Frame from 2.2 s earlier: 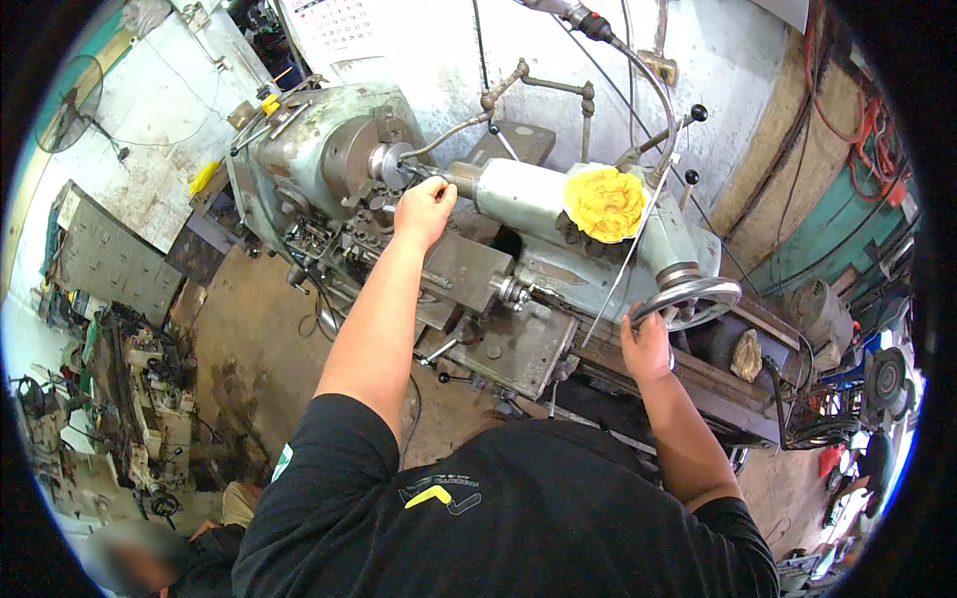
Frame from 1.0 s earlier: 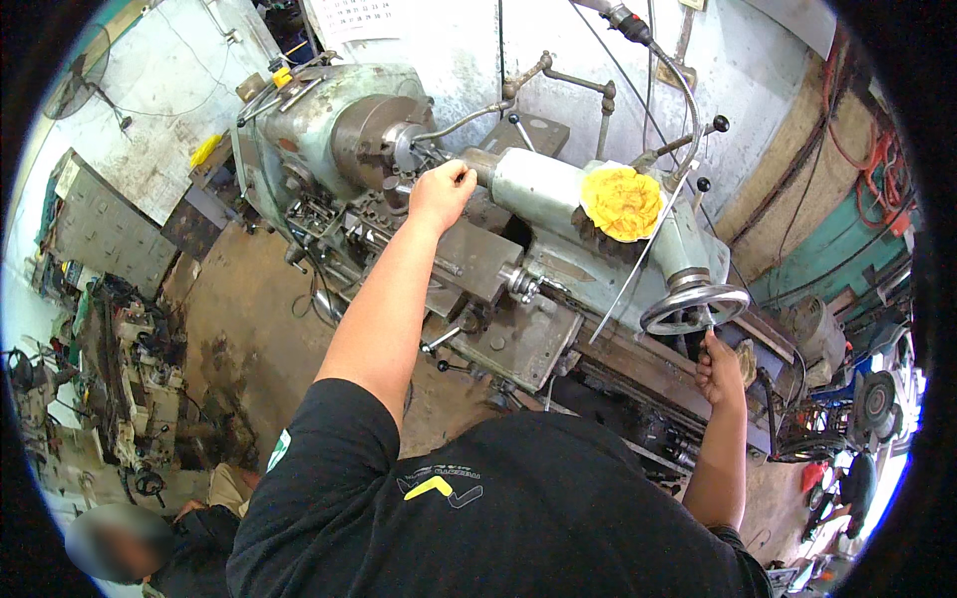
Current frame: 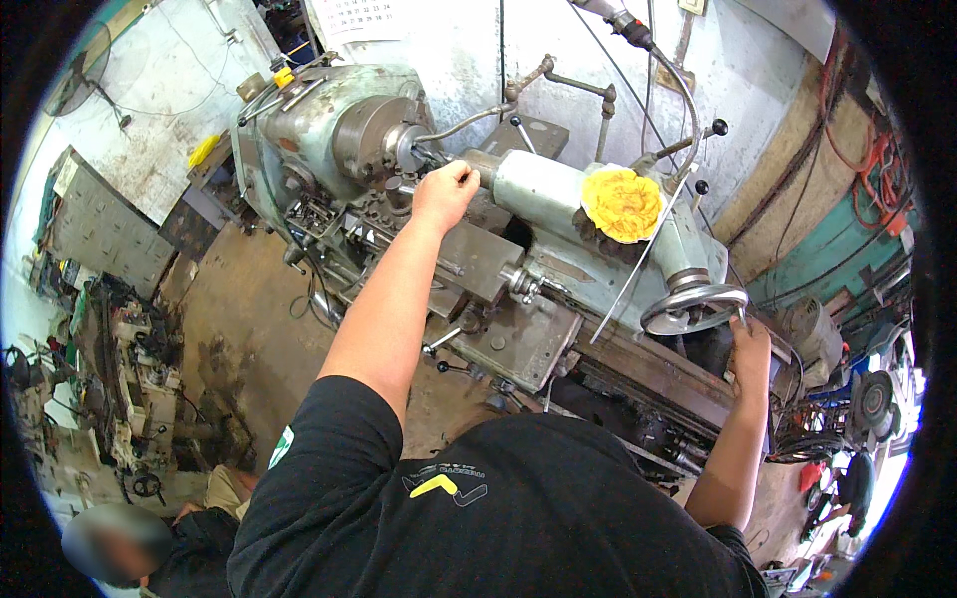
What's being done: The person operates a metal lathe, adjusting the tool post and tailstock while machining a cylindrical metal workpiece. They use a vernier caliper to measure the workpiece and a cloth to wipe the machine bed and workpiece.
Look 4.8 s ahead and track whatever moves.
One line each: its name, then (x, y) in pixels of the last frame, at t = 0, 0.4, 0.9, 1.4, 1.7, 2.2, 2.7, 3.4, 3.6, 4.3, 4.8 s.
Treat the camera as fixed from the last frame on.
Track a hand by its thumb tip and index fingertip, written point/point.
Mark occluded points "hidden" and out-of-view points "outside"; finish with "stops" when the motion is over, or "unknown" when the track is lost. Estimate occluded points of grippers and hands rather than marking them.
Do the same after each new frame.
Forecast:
right hand: (738, 317)/(736, 322) (728, 312)/(716, 325) (646, 346)/(657, 344) (686, 328)/(692, 325) (678, 348)/(687, 345) (653, 354)/(660, 351) (707, 322)/(711, 324) (677, 352)/(681, 349) (704, 339)/(708, 342) (680, 340)/(693, 334) (683, 344)/(688, 348)

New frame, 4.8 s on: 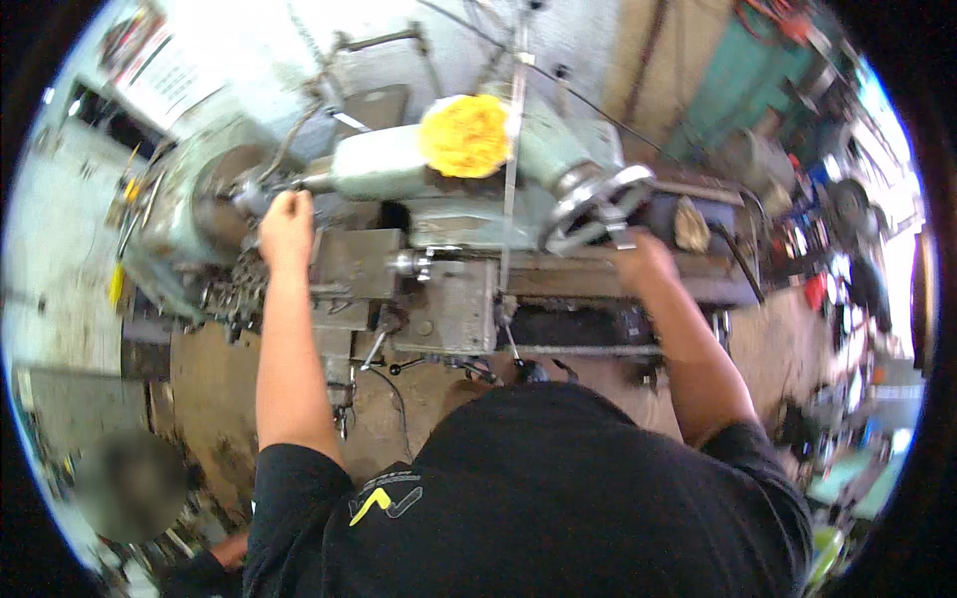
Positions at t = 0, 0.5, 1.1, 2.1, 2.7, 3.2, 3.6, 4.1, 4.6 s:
silver tailstock handwheel: (598, 211) (595, 208) (613, 209) (657, 225) (636, 213) (614, 207) (600, 204) (591, 203) (589, 208)
left hand: (307, 191)/(301, 204) (304, 194)/(299, 204) (327, 209)/(322, 211) (331, 207)/(323, 217) (332, 207)/(324, 216) (422, 364)/(422, 349) (426, 471)/(422, 469) (465, 435)/(458, 433) (459, 421)/(456, 418)
right hand: (607, 245)/(617, 245) (623, 217)/(631, 215) (606, 243)/(620, 235) (650, 259)/(668, 249) (661, 219)/(673, 221) (618, 244)/(628, 226) (590, 257)/(601, 242) (585, 257)/(585, 238) (620, 228)/(625, 223)

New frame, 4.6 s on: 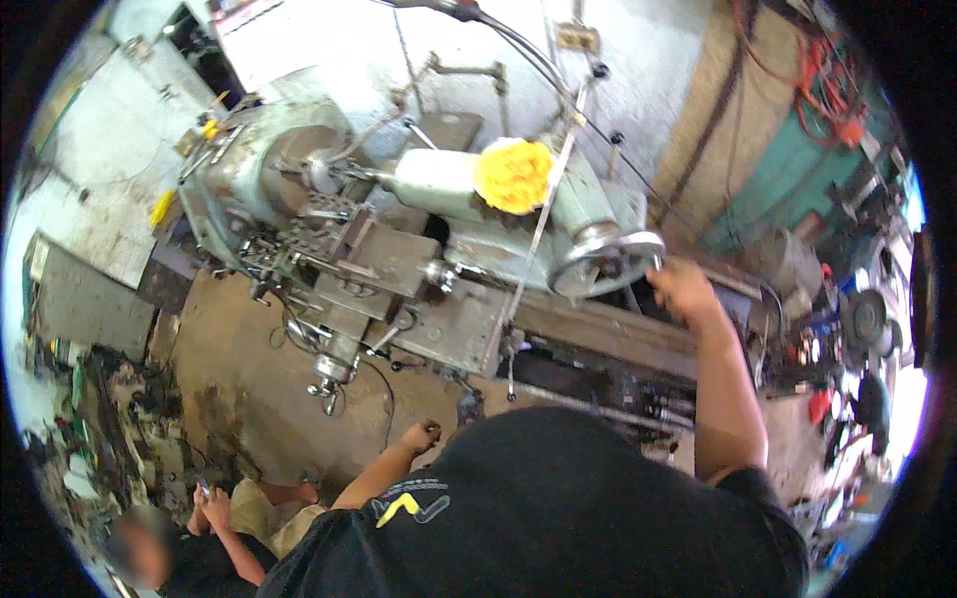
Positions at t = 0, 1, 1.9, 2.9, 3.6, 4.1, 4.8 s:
left hand: (440, 433)/(438, 431) (416, 457)/(416, 451) (411, 429)/(409, 428) (419, 438)/(418, 434) (426, 430)/(425, 432) (427, 437)/(423, 436) (414, 419)/(415, 421)
right hand: (629, 288)/(637, 286) (609, 301)/(624, 296) (632, 276)/(640, 282) (648, 270)/(664, 271) (622, 281)/(629, 284) (658, 274)/(663, 272) (611, 293)/(632, 289)

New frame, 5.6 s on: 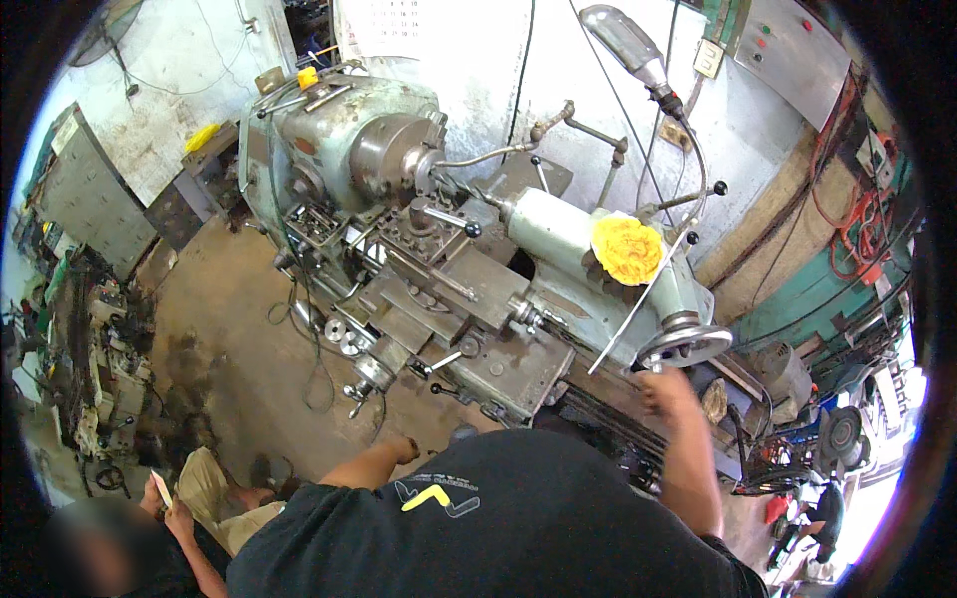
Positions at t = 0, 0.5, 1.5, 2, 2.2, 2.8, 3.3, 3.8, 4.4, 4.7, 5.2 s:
left hand: (411, 459)/(412, 455) (457, 397)/(456, 401) (510, 239)/(493, 233) (511, 243)/(493, 232) (511, 235)/(491, 226) (509, 237)/(486, 234) (512, 240)/(489, 236) (511, 241)/(491, 238) (512, 225)/(493, 224) (508, 221)/(491, 220) (481, 208)/(464, 215)
right hand: (657, 379)/(659, 380) (694, 359)/(693, 360) (708, 370)/(711, 369) (656, 385)/(660, 383) (597, 452)/(595, 452) (510, 447)/(508, 453) (522, 438)/(519, 451) (531, 429)/(525, 446) (585, 470)/(581, 476) (694, 441)/(688, 445) (690, 233)/(686, 246)

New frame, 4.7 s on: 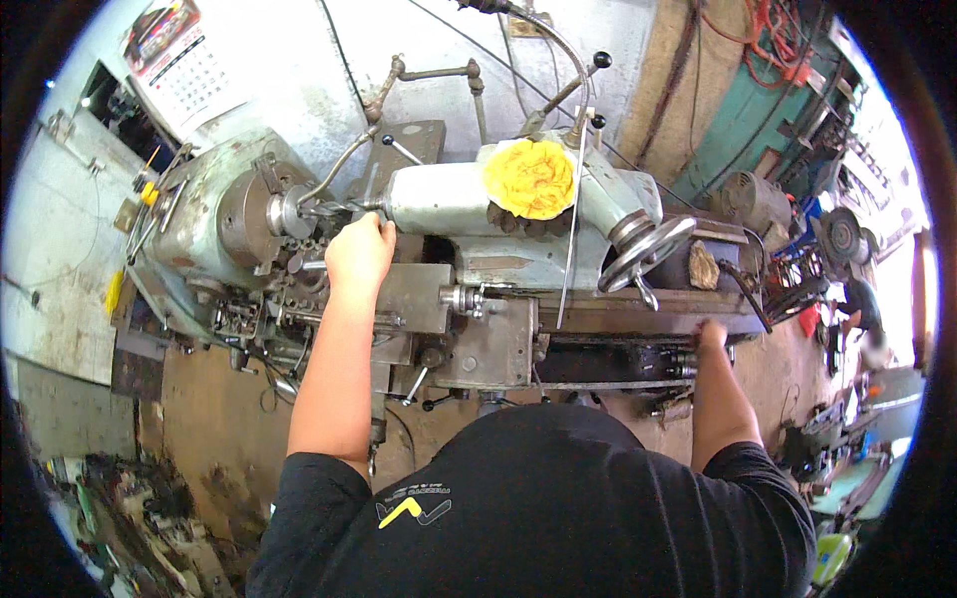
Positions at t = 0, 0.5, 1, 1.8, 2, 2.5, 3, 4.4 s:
silver tailstock handwheel: (646, 254) (646, 254) (646, 254) (646, 254) (646, 254) (646, 254) (646, 254) (552, 238)
pale green lathe tailstock: (513, 221) (513, 221) (513, 221) (513, 221) (513, 221) (513, 221) (513, 221) (545, 195)
tailstock clamp lever with black knob: (597, 139) (603, 144) (594, 149) (618, 143) (644, 166) stops
left hand: (389, 225)/(374, 232) (356, 228)/(344, 246) (352, 232)/(341, 246) (353, 228)/(343, 242) (359, 225)/(347, 239) (374, 215)/(366, 225) (521, 252)/(512, 254) (619, 234)/(600, 235)
right hand: (702, 314)/(697, 321) (593, 116)/(596, 131) (577, 119)/(575, 125) (622, 110)/(614, 119) (638, 145)/(629, 154) (717, 336)/(722, 327) (615, 541)/(609, 541) (771, 413)/(766, 408)

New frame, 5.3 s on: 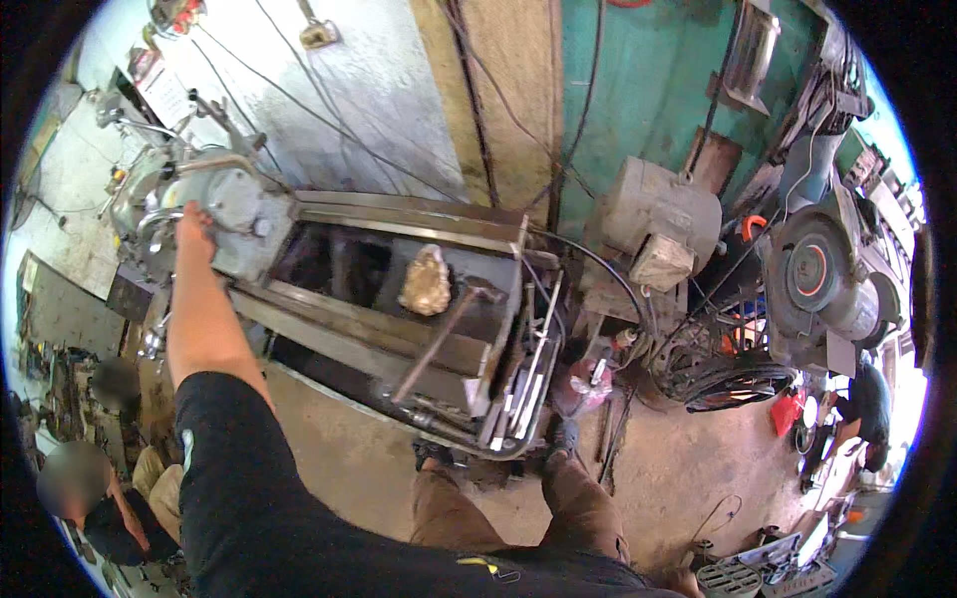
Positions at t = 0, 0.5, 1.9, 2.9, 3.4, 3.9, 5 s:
silver tailstock handwheel: (158, 239) (193, 248) (356, 267) (346, 295) stops
pale green lathe tailstock: (217, 206) (248, 218) (354, 212) hidden hidden hidden (305, 227)
left hand: (194, 197)/(200, 203) (215, 200)/(217, 209) (270, 245)/(265, 233) (114, 138)/(95, 142) unknown
right hand: (657, 558)/(655, 556) (668, 500)/(661, 497) (554, 492)/(554, 488) (536, 400)/(535, 401) (545, 389)/(545, 390) (540, 402)/(542, 404) (544, 474)/(545, 479)

